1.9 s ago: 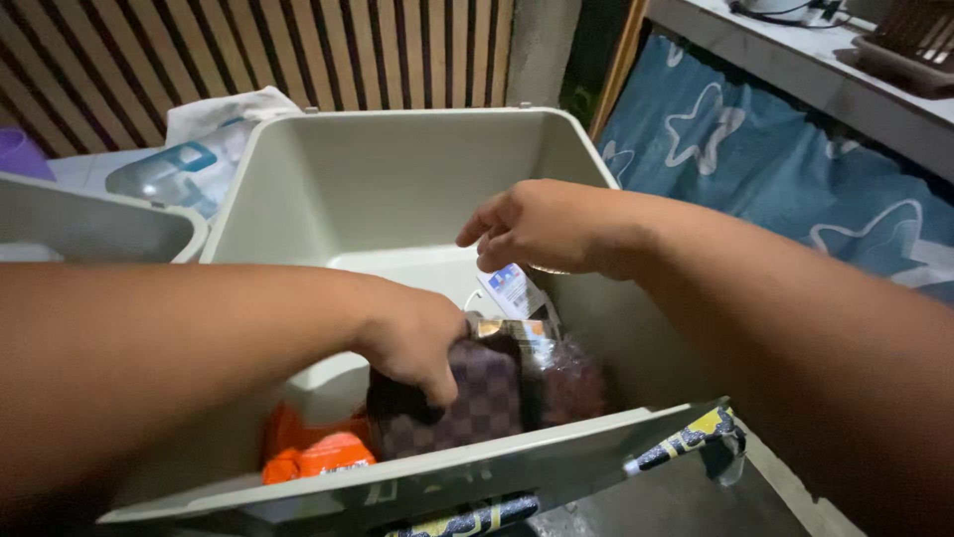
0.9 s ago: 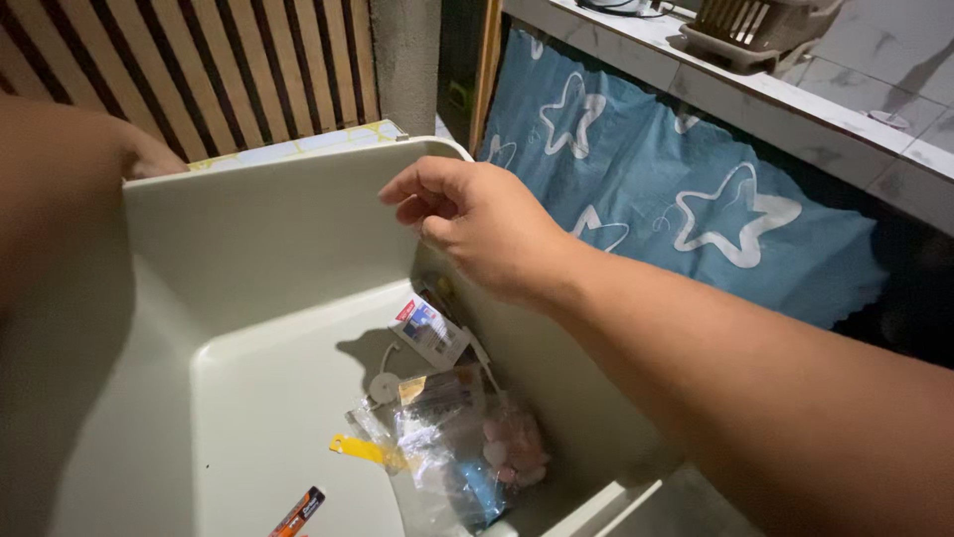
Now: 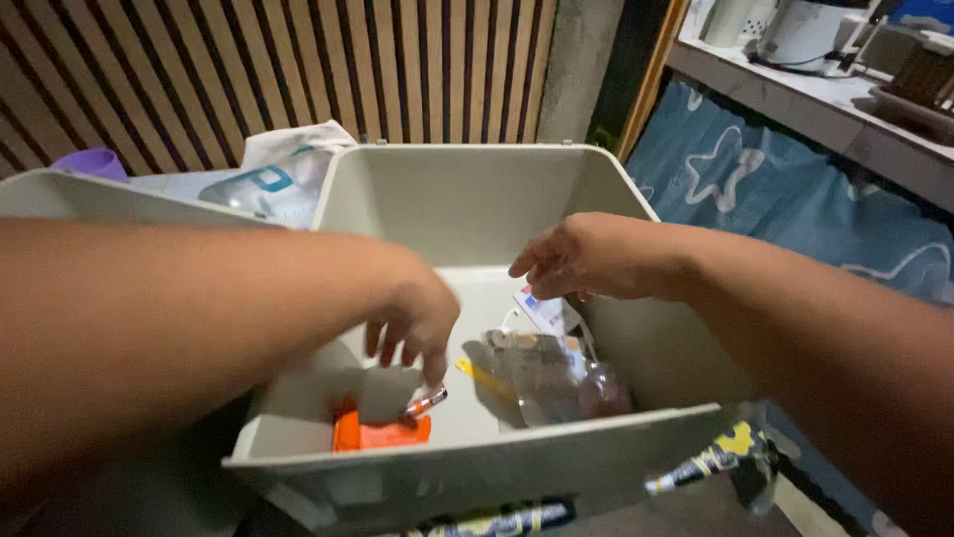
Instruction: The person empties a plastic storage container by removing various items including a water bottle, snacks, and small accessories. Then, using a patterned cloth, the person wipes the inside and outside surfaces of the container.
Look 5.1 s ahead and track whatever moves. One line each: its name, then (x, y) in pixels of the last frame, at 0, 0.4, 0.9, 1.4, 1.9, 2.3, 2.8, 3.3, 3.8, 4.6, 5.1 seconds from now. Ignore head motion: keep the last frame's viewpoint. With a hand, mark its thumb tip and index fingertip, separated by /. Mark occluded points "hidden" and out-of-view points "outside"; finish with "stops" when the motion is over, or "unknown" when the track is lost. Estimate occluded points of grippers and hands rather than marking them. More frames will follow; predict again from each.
orange packet: (380, 431) (371, 421) (456, 361) (536, 201) (512, 216) (525, 214) (523, 236) (527, 250) (531, 239) (542, 222) (531, 243)
left hand: (443, 386)/(432, 382) (431, 457)/(424, 442) (465, 365)/(456, 348) (506, 186)/(499, 189) (496, 191)/(498, 186) (494, 172)/(503, 184) (523, 212)/(528, 212) (527, 222)/(523, 227) (532, 209)/(532, 217) (537, 218)/(530, 220) (519, 225)/(513, 230)
right hand: (527, 292)/(517, 275) (538, 332)/(526, 313) (528, 292)/(520, 279) (563, 207)/(566, 207) (543, 264)/(555, 222) (547, 268)/(560, 208) (535, 239)/(527, 236) (527, 254)/(527, 248) (537, 250)/(534, 244) (541, 231)/(544, 229) (518, 247)/(524, 240)

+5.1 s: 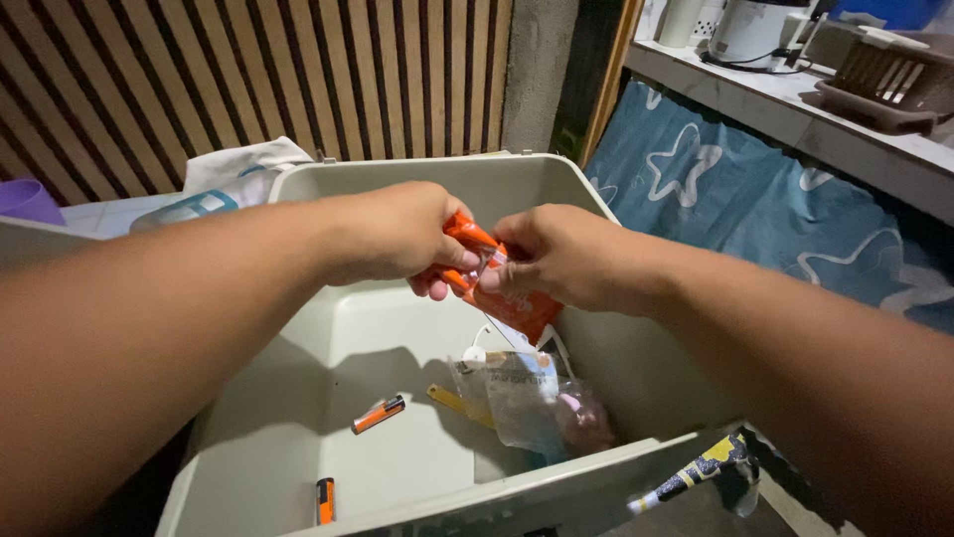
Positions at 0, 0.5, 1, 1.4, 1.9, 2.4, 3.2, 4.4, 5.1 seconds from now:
orange packet: (493, 274) (476, 271) (453, 249) (462, 229) (640, 173) hidden hidden hidden hidden
small white packet with red and blue label: (519, 333) (519, 333) (519, 333) (519, 333) (519, 333) (535, 307) (625, 139) hidden hidden
clear-wrapped packet with light blue label: (511, 385) (511, 385) (511, 385) (511, 385) (511, 385) (511, 385) (511, 385) (482, 395) (493, 158)
left hand: (479, 258)/(474, 263) (464, 261)/(462, 265) (447, 250)/(445, 266) (468, 217)/(459, 246) (456, 229)/(446, 244) (501, 302)/(504, 293) (565, 100)/(567, 109) (495, 427)/(493, 401) (532, 154)/(532, 171)
right hand: (478, 283)/(486, 273) (470, 287)/(487, 271) (456, 292)/(467, 265) (469, 258)/(470, 242) (636, 166)/(646, 172) (607, 264)/(589, 276) (600, 120)/(582, 122) (592, 303)/(571, 298) (640, 126)/(609, 137)

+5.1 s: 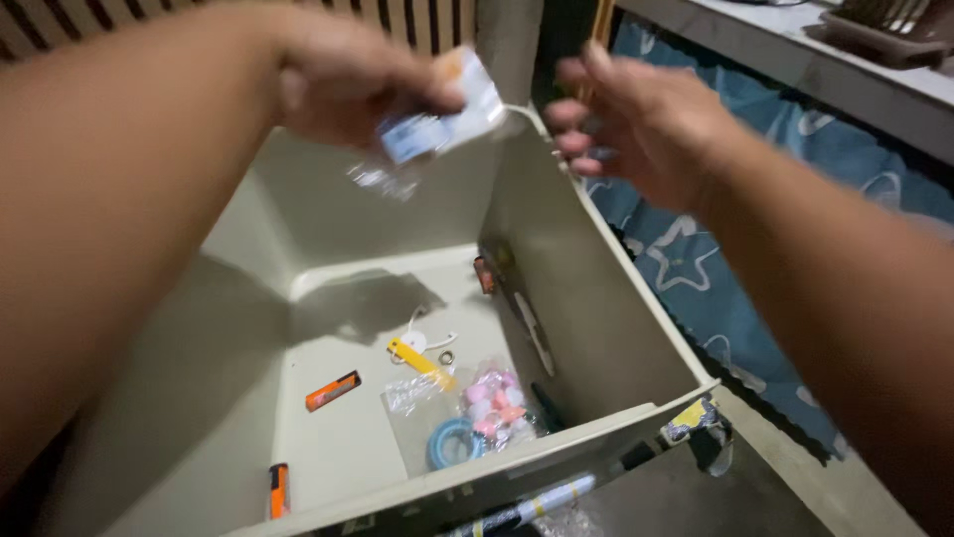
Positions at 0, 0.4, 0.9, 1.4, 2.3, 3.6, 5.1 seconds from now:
clear-wrapped packet with light blue label: (440, 112) (617, 85) (649, 149) (641, 179) (635, 259) hidden hidden
round white plastic clip: (413, 342) (413, 342) (413, 342) (413, 342) (413, 342) (430, 335) (484, 224)
left hand: (472, 103)/(478, 125) (562, 47)/(552, 87) (598, 166)/(590, 172) (610, 118)/(593, 121) (480, 203)/(471, 212) (426, 354)/(400, 330) (459, 426)/(495, 344)
right hand: (597, 66)/(567, 82) (659, 73)/(643, 76) (687, 154)/(678, 136) (675, 204)/(659, 178) (639, 275)/(648, 271) (598, 148)/(595, 132) (499, 203)/(476, 206)

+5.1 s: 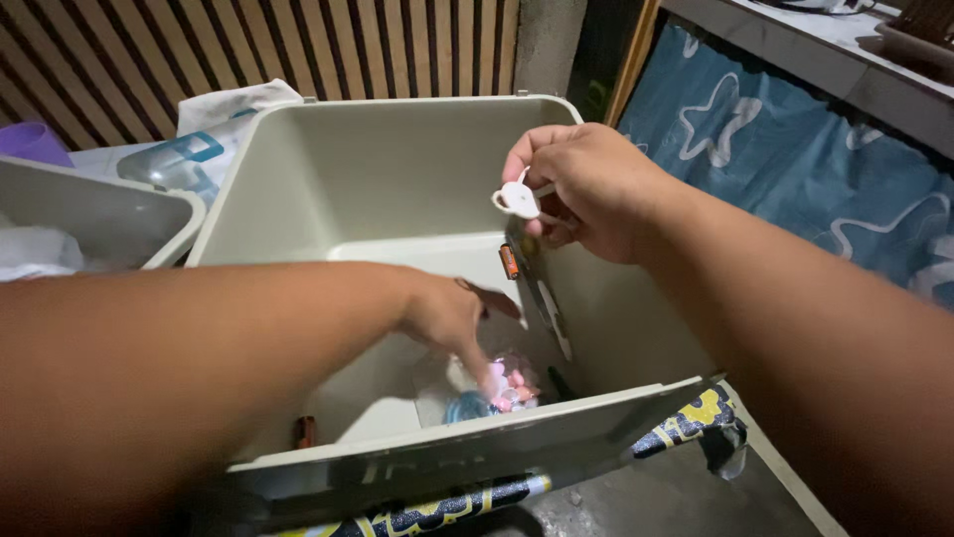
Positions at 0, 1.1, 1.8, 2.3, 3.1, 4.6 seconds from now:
round white plastic clip: (517, 198) (454, 136) (513, 45) (443, 54) hidden hidden
clear bag of pink accessories: (507, 385) (408, 154) hidden hidden hidden hidden
yellow plastic strip: (379, 351) (379, 351) (379, 351) (379, 351) (379, 351) (484, 233)
left hand: (477, 394)/(514, 322) (440, 162)/(442, 182) (385, 118)/(368, 126) (378, 69)/(365, 86) (368, 338)/(371, 319) (477, 208)/(475, 214)
right hand: (533, 180)/(511, 181) (522, 132)/(497, 132) (561, 74)/(544, 71) (484, 72)/(473, 58) (455, 209)/(439, 200) (471, 247)/(464, 196)

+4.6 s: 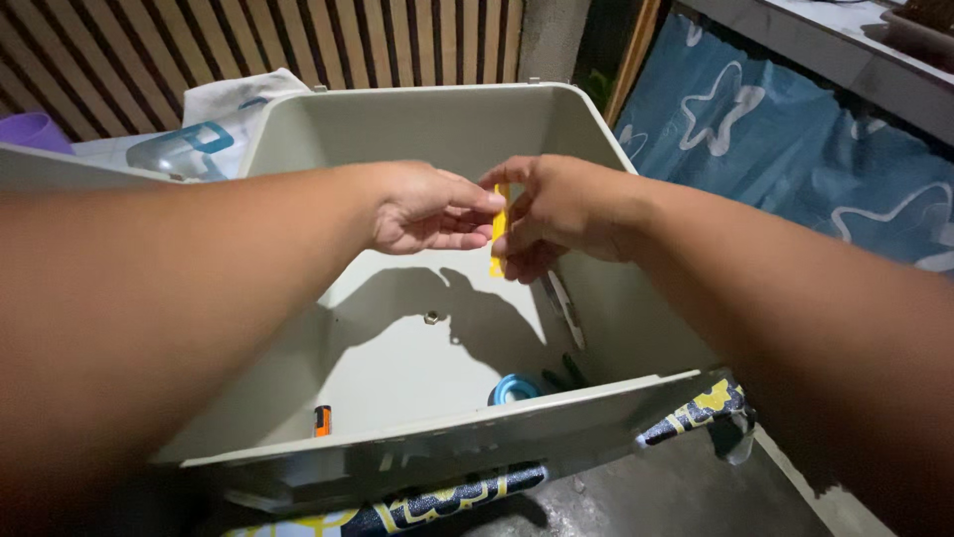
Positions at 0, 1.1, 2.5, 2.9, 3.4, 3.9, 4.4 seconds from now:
yellow plastic strip: (499, 230) (513, 220) outside hidden hidden hidden hidden
blue tape roll: (514, 392) (514, 392) (368, 34) hidden hidden hidden hidden
white paintbrush and pen: (563, 303) (563, 303) (563, 303) (563, 303) (563, 303) (563, 303) (509, 240)
left hand: (494, 204)/(491, 211) (421, 352)/(412, 353) (386, 32)/(349, 44) (394, 97)/(367, 98) (504, 194)/(499, 208) (498, 267)/(527, 233) (529, 218)/(526, 207)
right hand: (493, 244)/(482, 193) (512, 237)/(493, 186) (489, 32)/(487, 28) (464, 86)/(457, 82) (554, 132)/(523, 107) (606, 202)/(572, 164) (614, 193)/(587, 159)

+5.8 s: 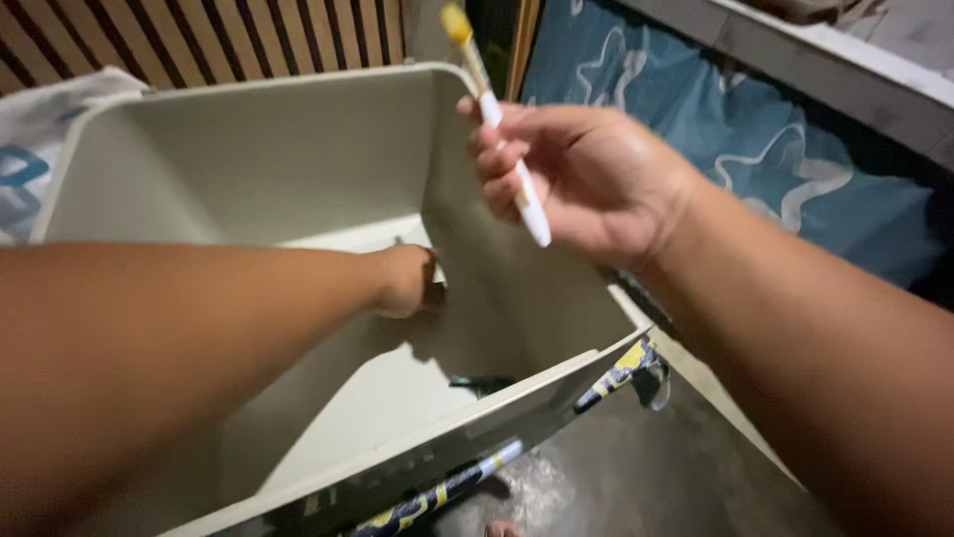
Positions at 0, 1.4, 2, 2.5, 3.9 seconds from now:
large grey plastic storage container: (306, 298) (306, 298) (306, 298) (306, 298) (387, 202)
white paintbrush and pen: (499, 131) (351, 5) hidden hidden hidden
green clothespin: (480, 385) (219, 30) hidden hidden hidden
left hand: (433, 298)/(429, 297) (225, 27)/(204, 22) (285, 56)/(258, 66) (421, 174)/(414, 176) (108, 50)/outside
right hand: (502, 115)/(472, 113) (416, 18)/(385, 3) (554, 69)/(533, 56) (574, 304)/(558, 267) (710, 146)/(754, 82)

